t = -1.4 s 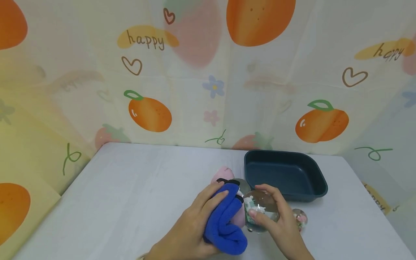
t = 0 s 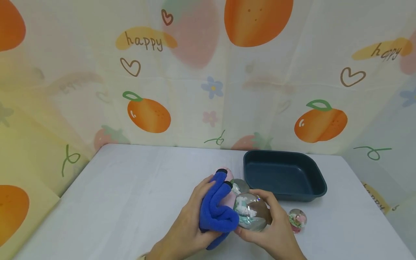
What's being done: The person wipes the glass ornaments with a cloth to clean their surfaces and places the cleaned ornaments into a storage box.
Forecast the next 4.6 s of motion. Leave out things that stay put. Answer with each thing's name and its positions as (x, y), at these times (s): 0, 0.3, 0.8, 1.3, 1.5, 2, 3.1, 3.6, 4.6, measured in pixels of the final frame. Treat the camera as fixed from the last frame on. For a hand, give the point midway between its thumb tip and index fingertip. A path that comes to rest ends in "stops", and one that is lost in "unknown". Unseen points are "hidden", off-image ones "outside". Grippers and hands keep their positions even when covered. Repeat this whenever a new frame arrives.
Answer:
blue cloth: (216, 209) (212, 208) (216, 209) (215, 208) (213, 207) (206, 205) (206, 210) (212, 210) (198, 203)
large snow globe with pale pink base: (246, 209) (245, 209) (245, 205) (242, 205) (241, 204) (241, 205) (241, 207) (241, 205) (246, 200)
left hand: (217, 203) (210, 196) (217, 202) (215, 202) (213, 200) (209, 196) (207, 195) (215, 197) (200, 188)
right hand: (238, 206) (239, 204) (243, 201) (239, 204) (238, 207) (241, 202) (245, 196) (240, 207) (247, 200)

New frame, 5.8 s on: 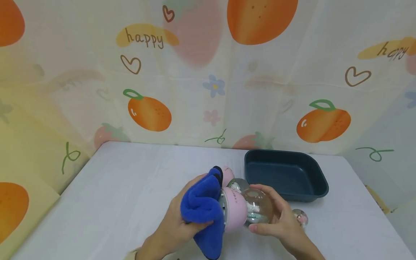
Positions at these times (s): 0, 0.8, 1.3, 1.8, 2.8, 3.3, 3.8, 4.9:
blue cloth: (205, 210) (200, 214) (209, 223) (202, 224) (204, 220) (197, 213) stops
large snow globe with pale pink base: (248, 208) (245, 223) (248, 219) (245, 235) (248, 225) (256, 198) (269, 174) (259, 167)
left hand: (207, 195) (201, 192) (216, 210) (208, 208) (210, 207) (203, 199) (206, 199) (206, 198)
right hand: (245, 202) (246, 212) (247, 208) (246, 224) (252, 213) (262, 191) (269, 171) (257, 162)

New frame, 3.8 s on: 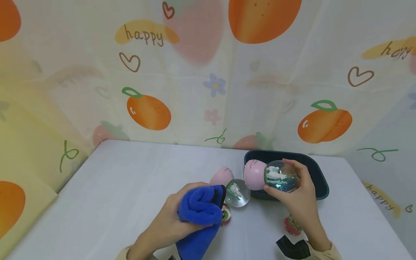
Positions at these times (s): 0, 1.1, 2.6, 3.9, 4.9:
blue cloth: (200, 216) (200, 215) (196, 212) (192, 202) (189, 201)
large snow globe with pale pink base: (271, 176) (261, 169) stops
small snow globe with bright pink base: (225, 215) (225, 215) (223, 214) (220, 215) (219, 206)
left hand: (207, 202) (207, 201) (202, 195) (197, 186) (192, 183)
right hand: (271, 173) (258, 163) (215, 209) (211, 210) (213, 205)

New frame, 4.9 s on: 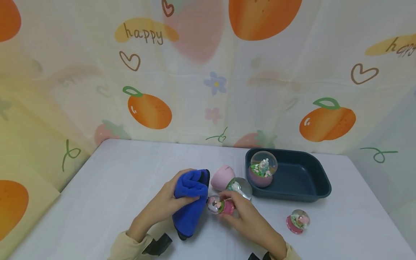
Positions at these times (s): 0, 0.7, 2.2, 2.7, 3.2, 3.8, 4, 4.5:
blue cloth: (191, 200) (198, 207) (199, 213) (202, 215) (198, 212) (199, 217) (197, 216) (207, 215)
small snow globe with bright pink base: (220, 206) (223, 197) (226, 201) (225, 200) (226, 204) (228, 207) (227, 205) (226, 200)
left hand: (194, 182) (203, 191) (205, 195) (208, 200) (204, 197) (204, 201) (202, 200) (213, 201)
right hand: (215, 204) (219, 195) (224, 198) (221, 199) (225, 197) (224, 198) (225, 197) (224, 201)

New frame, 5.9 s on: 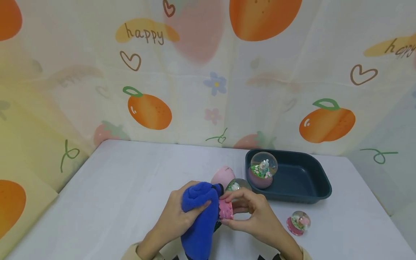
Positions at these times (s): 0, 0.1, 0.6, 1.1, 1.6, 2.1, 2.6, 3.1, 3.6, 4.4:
blue cloth: (200, 216) (199, 215) (207, 218) (203, 218) (205, 216) (210, 215) (206, 216) (208, 215) (206, 213) (208, 217)
small snow globe with bright pink base: (224, 209) (224, 210) (227, 210) (226, 211) (227, 209) (227, 204) (231, 202) (227, 205) (228, 207) (227, 214)
left hand: (206, 194) (206, 193) (215, 204) (210, 199) (212, 199) (216, 201) (211, 198) (215, 203) (212, 202) (214, 207)
right hand: (221, 210) (222, 210) (222, 214) (222, 215) (223, 209) (224, 203) (227, 199) (225, 199) (228, 198) (227, 204)

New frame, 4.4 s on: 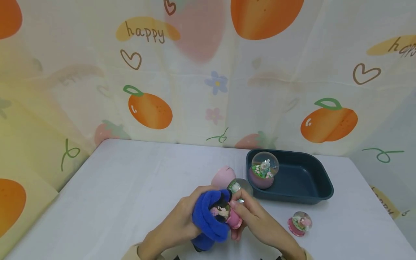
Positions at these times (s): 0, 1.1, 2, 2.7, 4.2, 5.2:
blue cloth: (208, 217) (207, 218) (208, 216) (203, 210) (204, 217) (199, 211)
small snow globe with bright pink base: (228, 214) (232, 203) (232, 197) (231, 196) (230, 204) (230, 203)
left hand: (215, 206) (213, 204) (213, 202) (207, 194) (210, 201) (203, 192)
right hand: (227, 204) (226, 201) (227, 195) (226, 195) (223, 202) (227, 201)

